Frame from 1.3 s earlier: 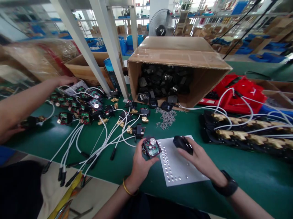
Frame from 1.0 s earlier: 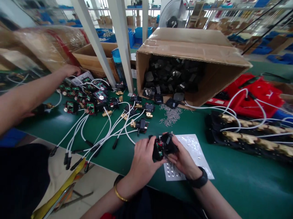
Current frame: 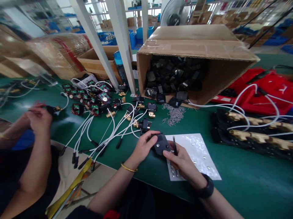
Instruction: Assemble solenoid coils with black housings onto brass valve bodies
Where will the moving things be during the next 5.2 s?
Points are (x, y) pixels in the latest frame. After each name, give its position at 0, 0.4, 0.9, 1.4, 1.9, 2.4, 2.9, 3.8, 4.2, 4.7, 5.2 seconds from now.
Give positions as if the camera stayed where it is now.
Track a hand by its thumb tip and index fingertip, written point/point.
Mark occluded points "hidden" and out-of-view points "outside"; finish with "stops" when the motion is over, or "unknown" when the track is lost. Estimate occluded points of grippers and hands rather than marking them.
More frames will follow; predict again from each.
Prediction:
brass valve with black actuator and white cable: (160, 147) (162, 149) (169, 149) (178, 159) (179, 148) (186, 140) (183, 144) (186, 146) (185, 154) (187, 156) (187, 156)
black plastic housing cover: (161, 145) (163, 147) (172, 153) (175, 167) hidden hidden hidden hidden hidden hidden hidden
metal tweezers: (175, 148) (175, 152) hidden hidden hidden (197, 134) (190, 153) (192, 177) (193, 191) (206, 169) (215, 151)
left hand: (156, 137)/(159, 133) (161, 137)/(165, 137) (147, 143)/(152, 144) (127, 121)/(133, 126) (176, 113)/(180, 103) (167, 122)/(168, 110) (177, 125)/(183, 121) (164, 123)/(166, 123) (167, 126)/(169, 125) (172, 139)/(169, 140) (173, 155)/(176, 157)
right hand: (164, 151)/(162, 143) (162, 152)/(164, 146) (174, 158)/(172, 146) (193, 171)/(182, 159) (190, 168)/(175, 157) (191, 136)/(187, 133) (195, 160)/(181, 149) (193, 156)/(186, 144) (199, 180)/(184, 166) (185, 121)/(185, 120) (201, 145)/(198, 143)

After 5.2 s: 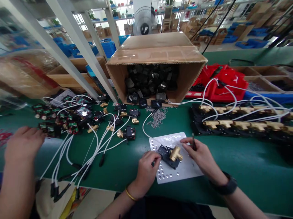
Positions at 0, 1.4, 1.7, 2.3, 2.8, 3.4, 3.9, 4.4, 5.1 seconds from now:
brass valve with black actuator and white cable: (170, 156) (170, 156) (170, 156) (170, 156) (170, 156) (170, 156) (170, 156) (175, 161) (177, 162)
metal tweezers: (194, 144) (210, 154) hidden hidden hidden (190, 145) (179, 142) (181, 144) hidden
left hand: (158, 158)/(161, 159) (147, 141)/(147, 130) (148, 127)/(149, 124) (151, 125)/(151, 125) (148, 135)/(152, 135) (161, 175)/(163, 178) (169, 174)/(168, 174) (173, 179)/(172, 178) (172, 179)/(174, 180)
right hand: (181, 141)/(180, 140) (190, 151)/(185, 145) (164, 126)/(161, 123) (164, 122)/(165, 122) (168, 127)/(168, 126) (178, 150)/(178, 148) (171, 147)/(171, 148) (174, 149)/(173, 151) (180, 154)/(174, 154)

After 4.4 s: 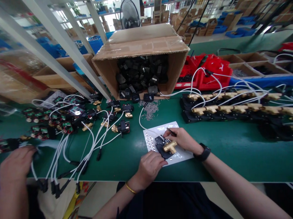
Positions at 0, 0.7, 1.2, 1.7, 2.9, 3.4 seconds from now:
left hand: (166, 163)/(165, 163) (165, 164)/(167, 164) (168, 163)/(164, 164) (173, 163)/(167, 166) (176, 168)/(164, 164) (147, 122)/(148, 128)
right hand: (166, 137)/(165, 139) (171, 141)/(166, 141) (176, 145)/(166, 141) (177, 147)/(167, 141) (177, 147)/(167, 141) (168, 163)/(178, 138)

